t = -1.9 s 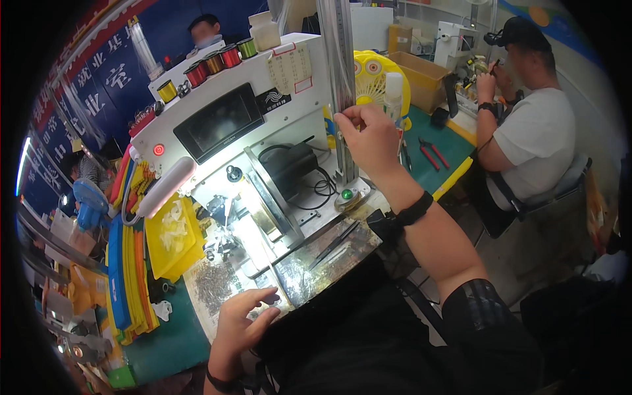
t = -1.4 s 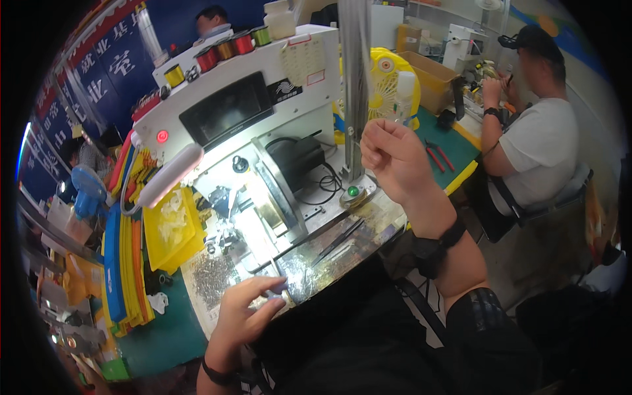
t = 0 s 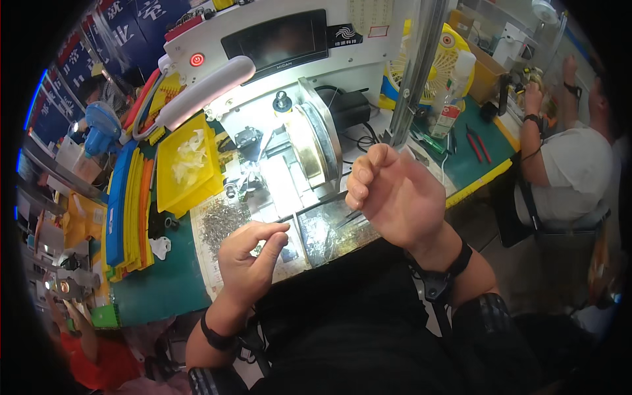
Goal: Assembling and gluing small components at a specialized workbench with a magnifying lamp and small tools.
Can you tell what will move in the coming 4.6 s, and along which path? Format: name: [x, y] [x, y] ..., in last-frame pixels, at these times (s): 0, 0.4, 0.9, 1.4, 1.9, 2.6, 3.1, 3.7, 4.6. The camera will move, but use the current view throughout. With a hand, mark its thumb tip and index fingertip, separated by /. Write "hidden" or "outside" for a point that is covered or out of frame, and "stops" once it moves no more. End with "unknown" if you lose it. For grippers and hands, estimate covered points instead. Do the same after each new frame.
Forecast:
thin clear fishing line: [367, 150] [342, 179] [329, 230] [328, 238] [324, 236] [325, 241] [315, 253] hidden hidden
small metal hook: hidden hidden [334, 244] [334, 244] [327, 241] [333, 250] [322, 257] hidden hidden
left hand: [282, 236]/[283, 229] [292, 241]/[287, 225] [326, 243]/[322, 231] [322, 244]/[322, 234] [317, 242]/[319, 236] [314, 246]/[318, 239] [300, 256]/[311, 253] [317, 245]/[310, 240] [297, 229]/[295, 225]
right hand: [411, 150]/[379, 164] [394, 187]/[370, 187] [396, 215]/[364, 213] [386, 245]/[362, 227] [389, 235]/[360, 225] [398, 205]/[362, 217] [324, 268]/[310, 248] [357, 245]/[363, 248] [366, 185]/[375, 189]

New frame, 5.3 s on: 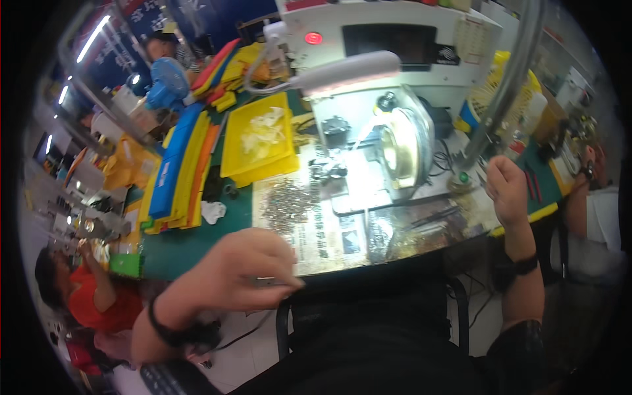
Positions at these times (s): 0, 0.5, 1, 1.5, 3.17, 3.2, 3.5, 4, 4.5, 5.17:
thin clear fishing line: hidden [437, 151] [387, 170] [436, 141] hidden hidden hidden [345, 157] [353, 169] [349, 161]
left hand: [288, 289]/[293, 283] [279, 244]/[268, 252] [382, 183]/[379, 169] [292, 166]/[298, 173] [294, 178]/[295, 184] [292, 179]/[294, 185] [307, 187]/[308, 199] [332, 184]/[324, 188] [334, 200]/[322, 187] [326, 138]/[330, 137]
right hand: [488, 165]/[488, 169] [439, 140]/[437, 142] [409, 159]/[401, 151] [444, 142]/[451, 140] [500, 263]/[505, 257] [500, 254]/[505, 247] [418, 261]/[415, 244] [348, 154]/[347, 160] [362, 180]/[351, 178] [355, 162]/[350, 164]

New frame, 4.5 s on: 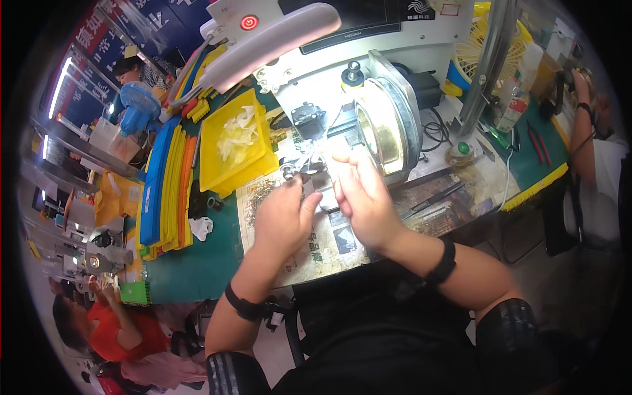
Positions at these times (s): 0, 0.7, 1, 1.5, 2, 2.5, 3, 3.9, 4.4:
thin clear fishing line: [331, 158] [328, 149] [333, 158] [360, 257] [322, 144] [345, 205] [354, 205] [351, 194] [342, 203]
thin wooden pick: hidden hidden hidden hidden hidden hidden hidden [422, 228] [376, 230]
left hand: [318, 195]/[305, 182] [295, 129]/[302, 126] [303, 147]/[303, 145] [359, 287]/[371, 280] [309, 137]/[320, 134] [335, 204]/[335, 205] [343, 198]/[342, 200] [339, 212]/[336, 211] [341, 213]/[337, 211]
right hand: [342, 169]/[331, 168] [335, 148]/[330, 152] [344, 164]/[336, 177] [360, 254]/[355, 247] [320, 144]/[320, 149] [357, 203]/[350, 214] [359, 220]/[360, 217] [392, 201]/[376, 185] [361, 226]/[354, 204]

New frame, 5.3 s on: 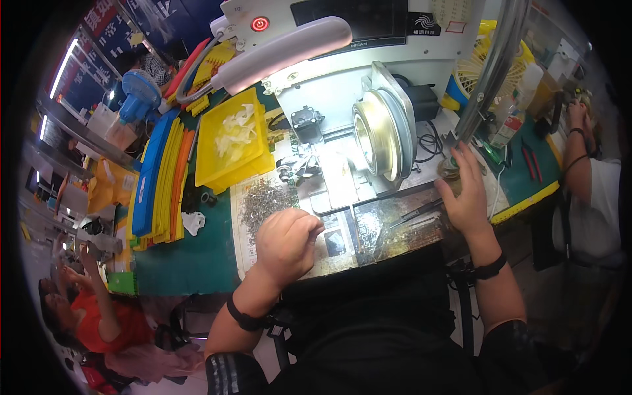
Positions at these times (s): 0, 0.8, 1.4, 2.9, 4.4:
left hand: [318, 226]/[316, 228] [282, 202]/[281, 200] [242, 177]/[246, 170] [260, 194]/[258, 198] [270, 190]/[262, 192]
right hand: [439, 182]/[455, 150] [442, 182]/[456, 155] [422, 179]/[442, 155] unknown

